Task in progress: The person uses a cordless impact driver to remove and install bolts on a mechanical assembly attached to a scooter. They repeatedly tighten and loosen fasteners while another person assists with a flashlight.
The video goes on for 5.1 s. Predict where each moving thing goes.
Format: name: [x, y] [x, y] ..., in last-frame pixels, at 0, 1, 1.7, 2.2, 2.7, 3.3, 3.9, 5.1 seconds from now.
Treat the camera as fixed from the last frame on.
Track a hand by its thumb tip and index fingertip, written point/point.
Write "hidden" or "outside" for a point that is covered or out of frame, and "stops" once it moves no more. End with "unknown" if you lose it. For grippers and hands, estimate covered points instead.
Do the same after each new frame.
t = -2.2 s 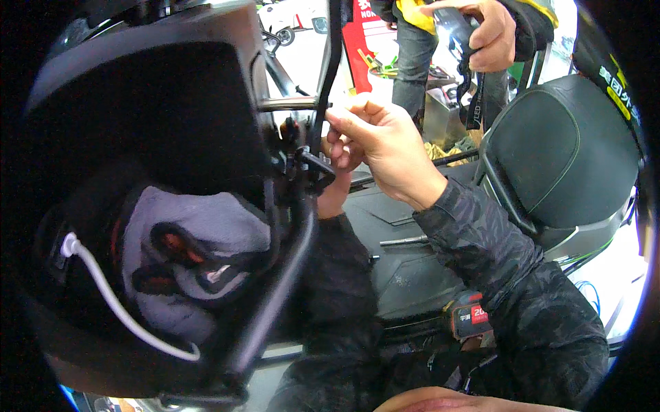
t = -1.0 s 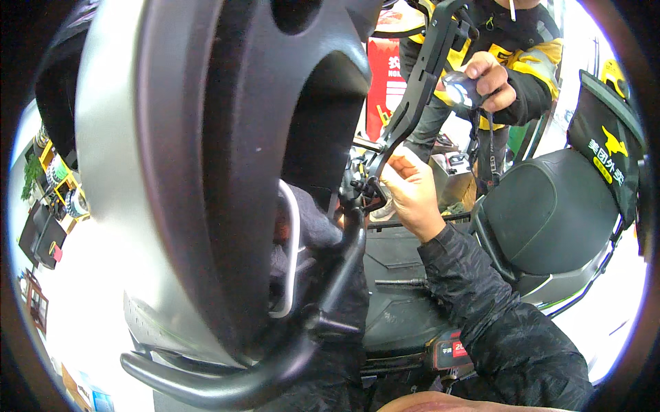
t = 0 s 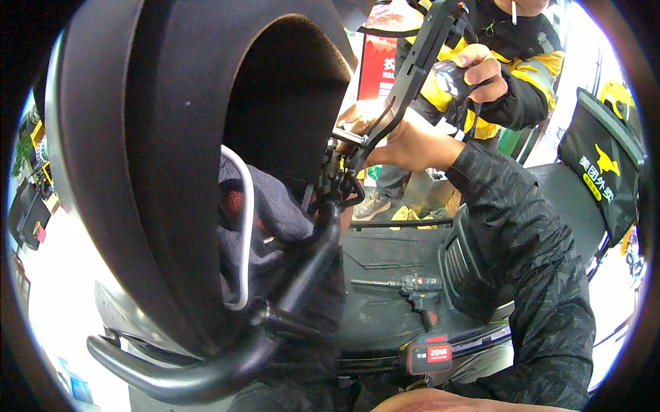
left hand: [329, 181]/[335, 201] [305, 195]/[319, 174] [316, 192]/[329, 174] [301, 192]/[317, 166] [307, 187]/[323, 168] [297, 184]/[312, 160] [306, 193]/[322, 172] [325, 191]/[330, 171]
right hand: [367, 165]/[350, 137] [362, 167]/[339, 134] [370, 183]/[354, 169] [368, 184]/[360, 176] [360, 181]/[356, 166] [354, 170]/[356, 168] [352, 168]/[357, 124] [344, 142]/[338, 141]

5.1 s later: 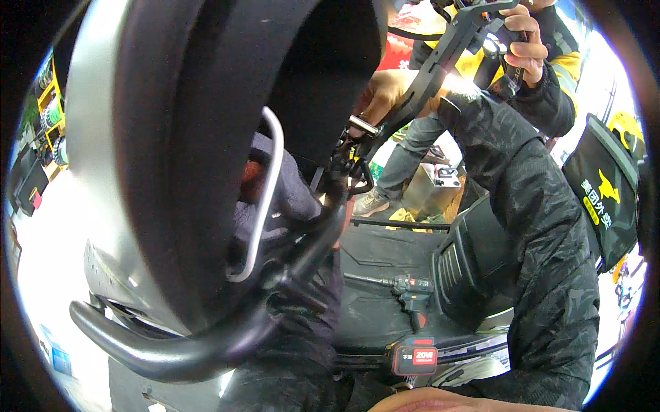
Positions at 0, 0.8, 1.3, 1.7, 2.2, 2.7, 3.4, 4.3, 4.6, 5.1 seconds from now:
small metal bolt: hidden hidden [352, 146] [362, 148] hidden hidden hidden [366, 151] [370, 152] hidden
left hand: [330, 180]/[338, 161] [333, 183]/[334, 170] [353, 160]/[357, 157] [368, 155]/[373, 152] [365, 141]/[381, 138] [367, 147]/[384, 143] [374, 160]/[392, 157] [362, 157]/[370, 154] [367, 156]/[376, 164] [361, 151]/[377, 152]
right hand: [356, 133]/[350, 132] [366, 141]/[331, 129] [357, 137]/[326, 125] [354, 132]/[327, 124] [348, 131]/[337, 133] [349, 128]/[335, 130] [360, 130]/[345, 123] [351, 120]/[339, 122] [352, 113]/[337, 130] [347, 110]/[338, 128]

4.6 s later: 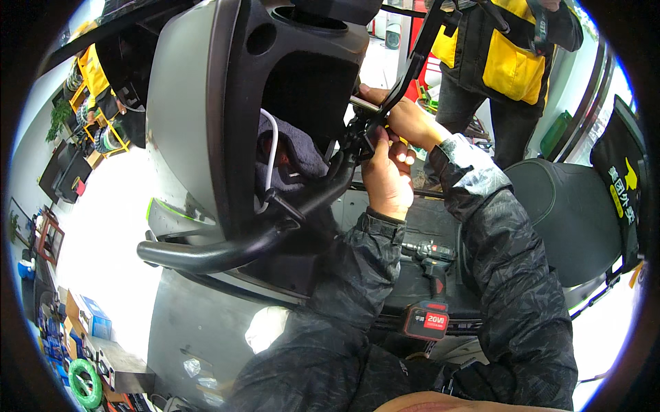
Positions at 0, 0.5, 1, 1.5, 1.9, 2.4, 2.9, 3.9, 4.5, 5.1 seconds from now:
left hand: [379, 126]/[388, 133] [374, 123]/[391, 122] [371, 125]/[393, 114] [369, 129]/[384, 112] [370, 126]/[386, 120] [369, 122]/[386, 117] [369, 125]/[386, 118] [373, 121]/[388, 117] [372, 118]/[388, 129] [368, 123]/[383, 133]
right hand: [365, 90]/[357, 105] [359, 88]/[356, 103] [360, 89]/[352, 89] [374, 94]/[359, 87] [394, 103]/[389, 101] [391, 105]/[393, 103] [390, 96]/[386, 94] [396, 103]/[393, 100] [382, 101]/[372, 94] [381, 107]/[377, 97]

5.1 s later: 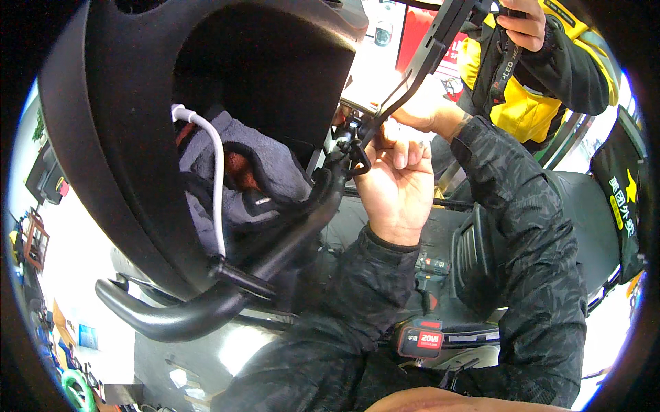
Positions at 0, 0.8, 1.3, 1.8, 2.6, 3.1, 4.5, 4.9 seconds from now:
left hand: [364, 131]/[382, 144] [368, 135]/[385, 130] [370, 124]/[378, 118] [371, 128]/[381, 124] [366, 122]/[375, 118] [365, 123]/[378, 115] [362, 223]/[356, 213] [365, 256]/[368, 235]
right hand: [376, 110]/[372, 98] [363, 101]/[355, 94] [360, 103]/[358, 99] [363, 102]/[349, 96] [355, 100]/[346, 93] [357, 100]/[348, 93] [425, 260]/[443, 254] [420, 273]/[419, 277]

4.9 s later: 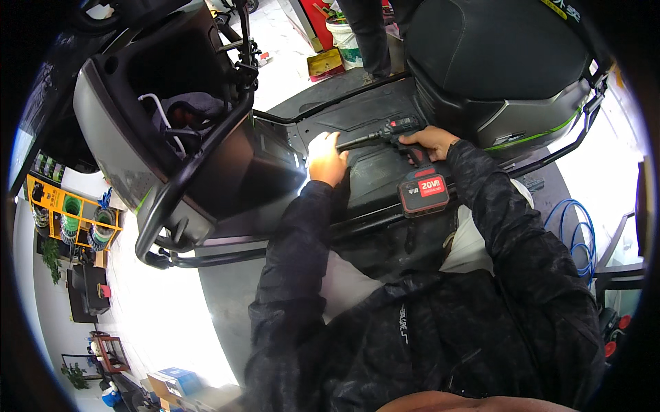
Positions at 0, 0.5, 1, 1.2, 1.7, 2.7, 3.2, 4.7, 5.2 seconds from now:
cordless impact driver: [417, 154] [416, 139] [391, 76] [375, 73] [371, 64] [364, 71] [364, 71] [362, 80] [366, 80]
left hand: [347, 151]/[337, 133] [347, 120]/[354, 104] [260, 96]/[271, 86] [248, 87]/[254, 70] [250, 81]/[253, 70] [253, 86]/[260, 73] stops
right hand: [401, 140]/[405, 145] [407, 127]/[407, 131] [373, 68]/[383, 79] [357, 70]/[367, 80] [355, 63]/[365, 70] [356, 67]/[363, 73] [354, 67]/[361, 74] [346, 77]/[353, 84] [346, 79]/[353, 86]

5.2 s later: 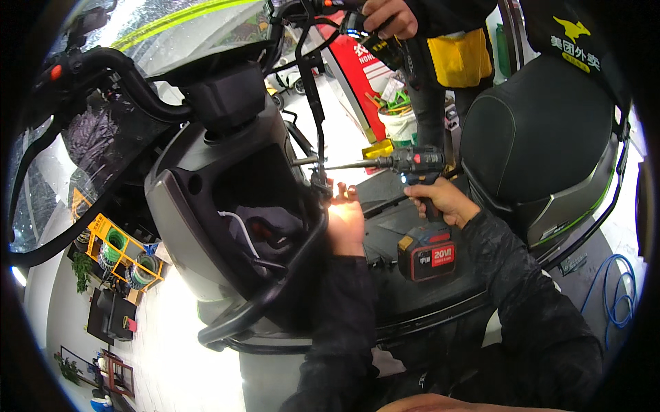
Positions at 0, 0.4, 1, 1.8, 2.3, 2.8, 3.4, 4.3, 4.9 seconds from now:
cordless impact driver: [429, 202] [428, 201] [426, 201] [426, 201] [426, 201] [425, 201] [426, 205] [413, 228] [421, 229]
left hand: [318, 192]/[324, 182] [321, 190]/[326, 183] [320, 192]/[324, 184] [317, 191]/[322, 183] [316, 191]/[322, 183] [316, 191]/[323, 182] [331, 181]/[335, 171] [322, 190]/[323, 182] [322, 181]/[325, 174]
right hand: [407, 190]/[413, 197] [408, 190]/[413, 197] [408, 191]/[412, 196] [407, 189]/[412, 196] [407, 189]/[412, 198] [406, 191]/[411, 198] [406, 193]/[411, 200] [393, 218]/[398, 224] [404, 209]/[411, 222]

